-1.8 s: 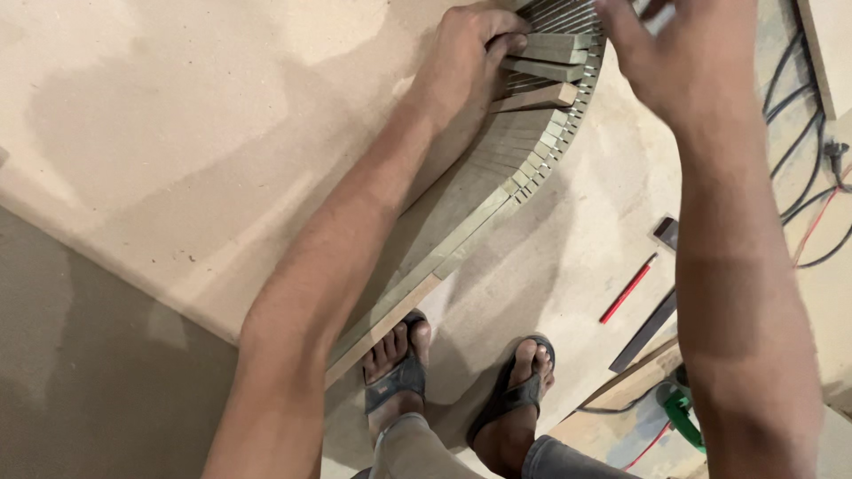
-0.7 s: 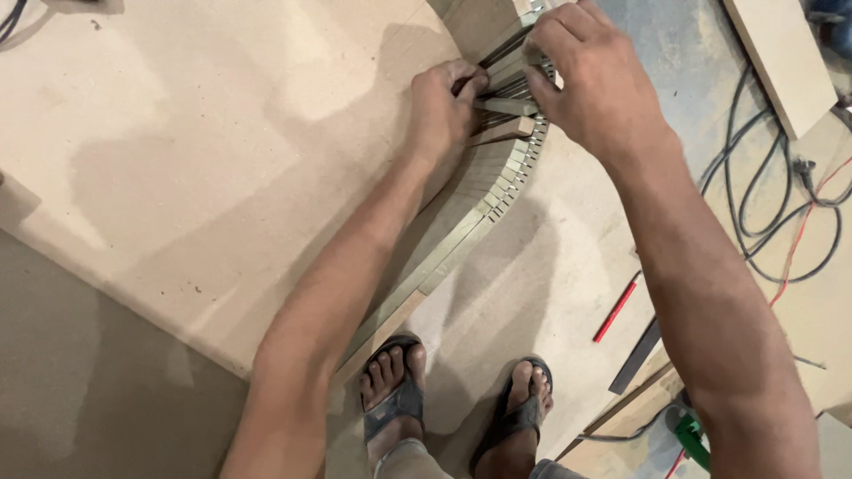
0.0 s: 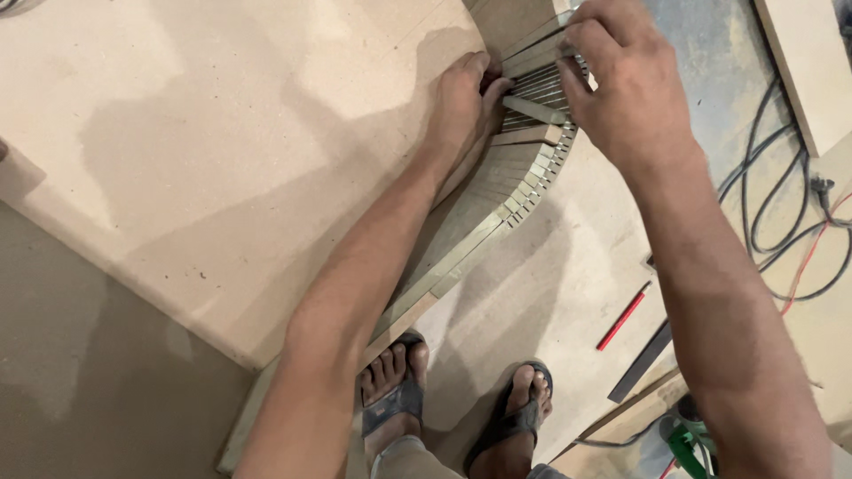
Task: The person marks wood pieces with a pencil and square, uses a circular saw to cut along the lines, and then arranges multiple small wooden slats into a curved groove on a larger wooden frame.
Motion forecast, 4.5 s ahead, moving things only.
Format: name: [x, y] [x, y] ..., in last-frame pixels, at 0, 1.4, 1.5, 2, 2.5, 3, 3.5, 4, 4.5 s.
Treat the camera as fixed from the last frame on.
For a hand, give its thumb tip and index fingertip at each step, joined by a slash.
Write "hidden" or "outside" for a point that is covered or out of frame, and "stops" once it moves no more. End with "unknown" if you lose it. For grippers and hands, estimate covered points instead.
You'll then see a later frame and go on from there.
thin grey-green wooden slat: [535, 110] [525, 102] [521, 101] [511, 96] [511, 92] hidden hidden hidden hidden
tan wooden slat: [528, 136] [528, 136] [528, 136] [528, 136] [528, 136] [528, 136] [492, 142] [488, 147] [495, 147]
left hand: [505, 81]/[496, 71] [506, 94]/[511, 78] [502, 105]/[509, 79] [498, 90]/[496, 73] [485, 92]/[490, 72] [496, 81]/[492, 73] [493, 80]/[485, 70] [500, 90]/[492, 79] [498, 87]/[493, 74]
right hand: [567, 65]/[571, 52] [566, 31]/[571, 20] [574, 38]/[568, 26] [550, 101]/[545, 83] [544, 94]/[551, 95] [548, 74]/[551, 70] [529, 129]/[517, 119] [544, 144]/[516, 123] [535, 135]/[515, 126]

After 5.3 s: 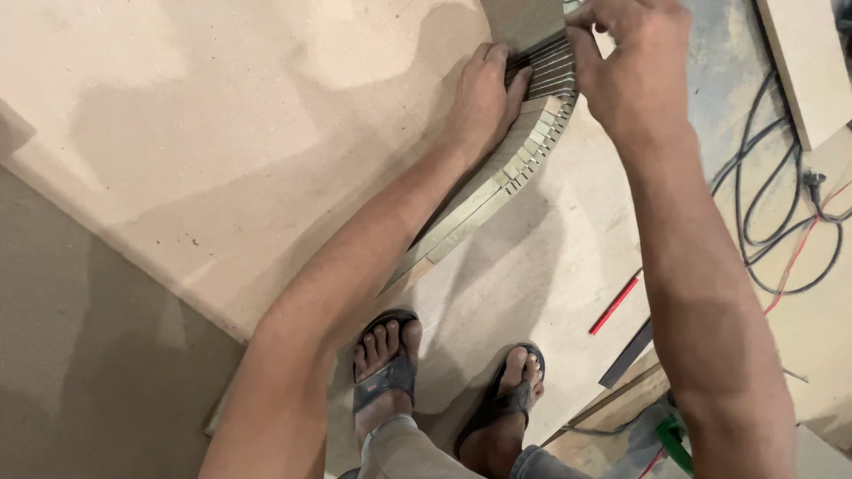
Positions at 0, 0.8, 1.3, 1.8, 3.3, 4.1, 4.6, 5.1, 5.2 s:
left hand: [523, 72]/[512, 53] [523, 65]/[514, 58] [524, 64]/[514, 61] [522, 65]/[515, 59] [518, 59]/[512, 49] [516, 53]/[518, 48] [711, 68]/[692, 74] [739, 313]/[749, 306] [727, 319]/[734, 312]
right hand: [585, 35]/[579, 23] [575, 42]/[583, 29] [570, 106]/[559, 79] [564, 116]/[552, 110] [646, 59]/[634, 17] [657, 104]/[660, 60] [667, 222]/[669, 219] outside [677, 453]/[679, 455]

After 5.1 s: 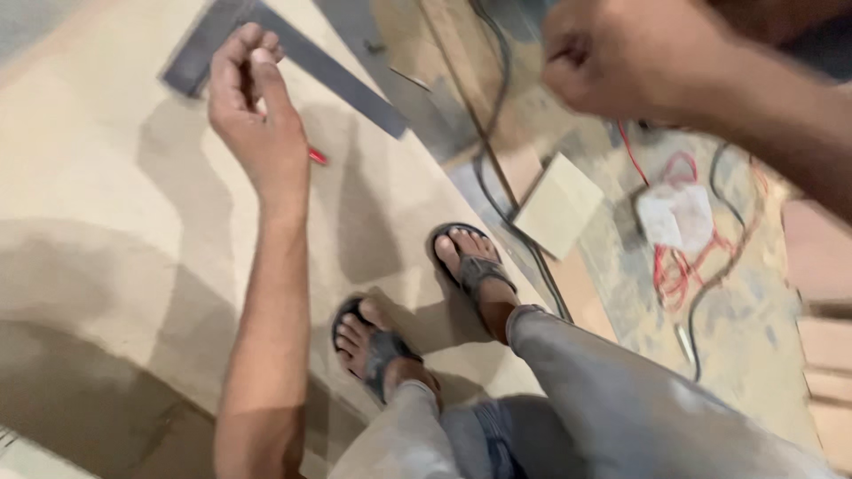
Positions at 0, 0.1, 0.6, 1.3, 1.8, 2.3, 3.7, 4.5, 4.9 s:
red pencil: [315, 156] [315, 156] [315, 156] [266, 100] [326, 126] [394, 105] [537, 171] [582, 254] [599, 252]
square pale green board: [558, 205] [558, 205] [558, 205] [558, 205] [558, 205] [558, 205] [558, 205] [551, 225] [610, 220]
left hand: [258, 58]/[253, 28] [285, 58]/[280, 32] [349, 67]/[351, 51] [335, 128]/[320, 132] [336, 144]/[325, 151] [327, 142]/[320, 147] [512, 188]/[504, 179] [517, 209]/[515, 190] [599, 203]/[623, 196]
right hand: [556, 74]/[566, 71] [526, 104]/[531, 98] [472, 118]/[473, 113] [463, 93]/[456, 84] [408, 119]/[391, 89] [371, 128]/[381, 72] [520, 164]/[531, 141] [569, 242]/[584, 234] [587, 239]/[597, 237]

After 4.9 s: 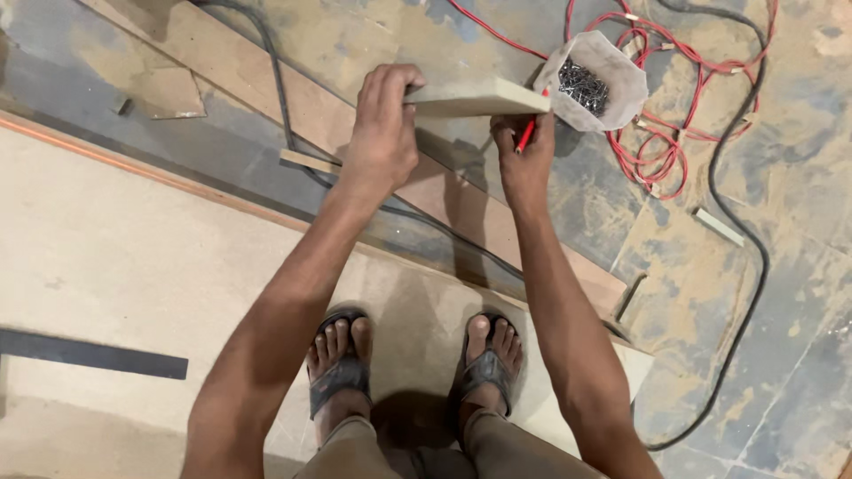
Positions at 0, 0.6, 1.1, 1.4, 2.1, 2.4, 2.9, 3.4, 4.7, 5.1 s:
red pencil: [531, 125] [540, 138] [415, 154] [301, 220] [149, 163] [150, 155] [98, 288] [211, 346] [222, 330] [222, 330]
dark metal try square: [47, 347] [47, 347] [47, 347] [47, 347] [95, 347] [109, 333] [118, 378] [142, 360] [58, 205] [67, 195]
square pale green board: [473, 100] [455, 107] [325, 163] [231, 262] [139, 215] [139, 210] [100, 311] [100, 311] [81, 219] [85, 210]
left hand: [408, 113]/[417, 84] [418, 101]/[437, 78] [291, 163]/[285, 137] [212, 275]/[191, 253] [122, 344]/[76, 340] [128, 334]/[86, 338] [165, 337]/[120, 326] [167, 350]/[129, 357] [101, 205]/[57, 208] [104, 195]/[66, 196]
right hand: [499, 123]/[519, 105] [520, 133]/[527, 118] [409, 158]/[410, 123] [334, 216]/[319, 192] [172, 156]/[179, 146] [173, 148]/[170, 139] [139, 261]/[112, 251] [275, 322]/[234, 329] [154, 141]/[137, 132] [156, 155]/[150, 142]

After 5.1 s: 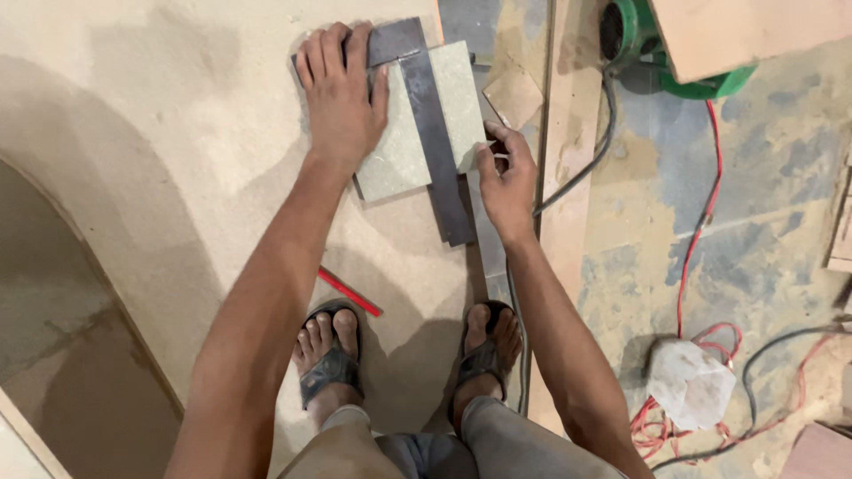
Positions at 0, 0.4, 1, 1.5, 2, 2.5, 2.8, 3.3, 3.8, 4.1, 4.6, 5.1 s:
dark metal try square: [422, 93] [427, 87] [427, 78] [416, 77] [420, 76] [435, 119] stops
square pale green board: [414, 124] [418, 116] [414, 109] [395, 117] [401, 120] [434, 155] stops
green circular saw with plywood base: [706, 32] [706, 32] [706, 32] [706, 32] [706, 32] [706, 32] [711, 64] [682, 73] [651, 134] [650, 151] [648, 219] [622, 272]
left hand: [384, 70]/[365, 26] [389, 58]/[367, 13] [392, 49]/outside [387, 49]/[356, 7] [384, 48]/[353, 5] [423, 153]/[430, 109] [680, 249]/[691, 213] [705, 116]/[661, 119] [572, 193]/[570, 183] [571, 236]/[569, 235] [560, 257]/[575, 256] [559, 275]/[558, 255]
right hand: [481, 145]/[485, 125] [488, 135]/[485, 122] [494, 130]/[489, 118] [485, 136]/[480, 123] [487, 135]/[480, 123] [762, 160]/[745, 153] [760, 125]/[734, 107] [686, 148]/[695, 141] [797, 183]/[772, 129] [746, 120]/[730, 94] [774, 238]/[781, 199] [809, 273]/[742, 249]

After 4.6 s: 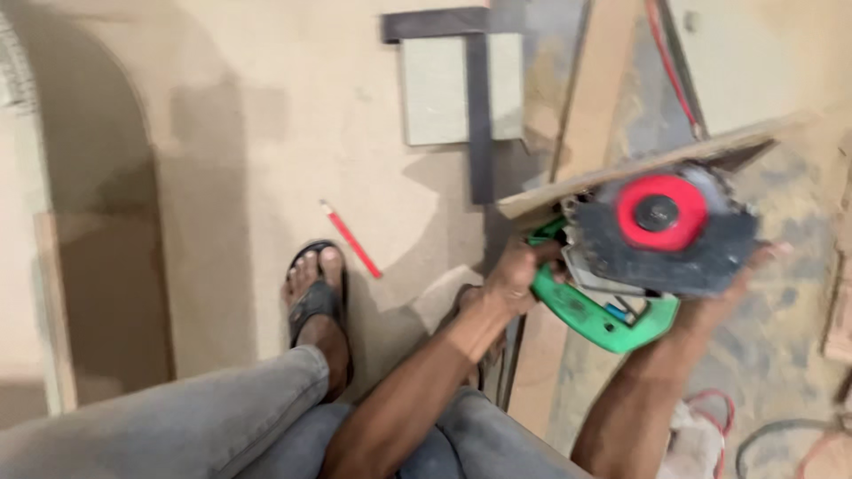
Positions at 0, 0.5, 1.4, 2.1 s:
green circular saw with plywood base: [642, 242] [614, 281] [633, 268] [636, 252]
left hand: [551, 240]/[565, 240] [549, 260]/[550, 242] [534, 253]/[542, 242] [541, 248]/[552, 238]
right hand: [755, 261]/[765, 234] [774, 271]/[717, 253] [851, 265]/[838, 231] [806, 286]/[825, 260]

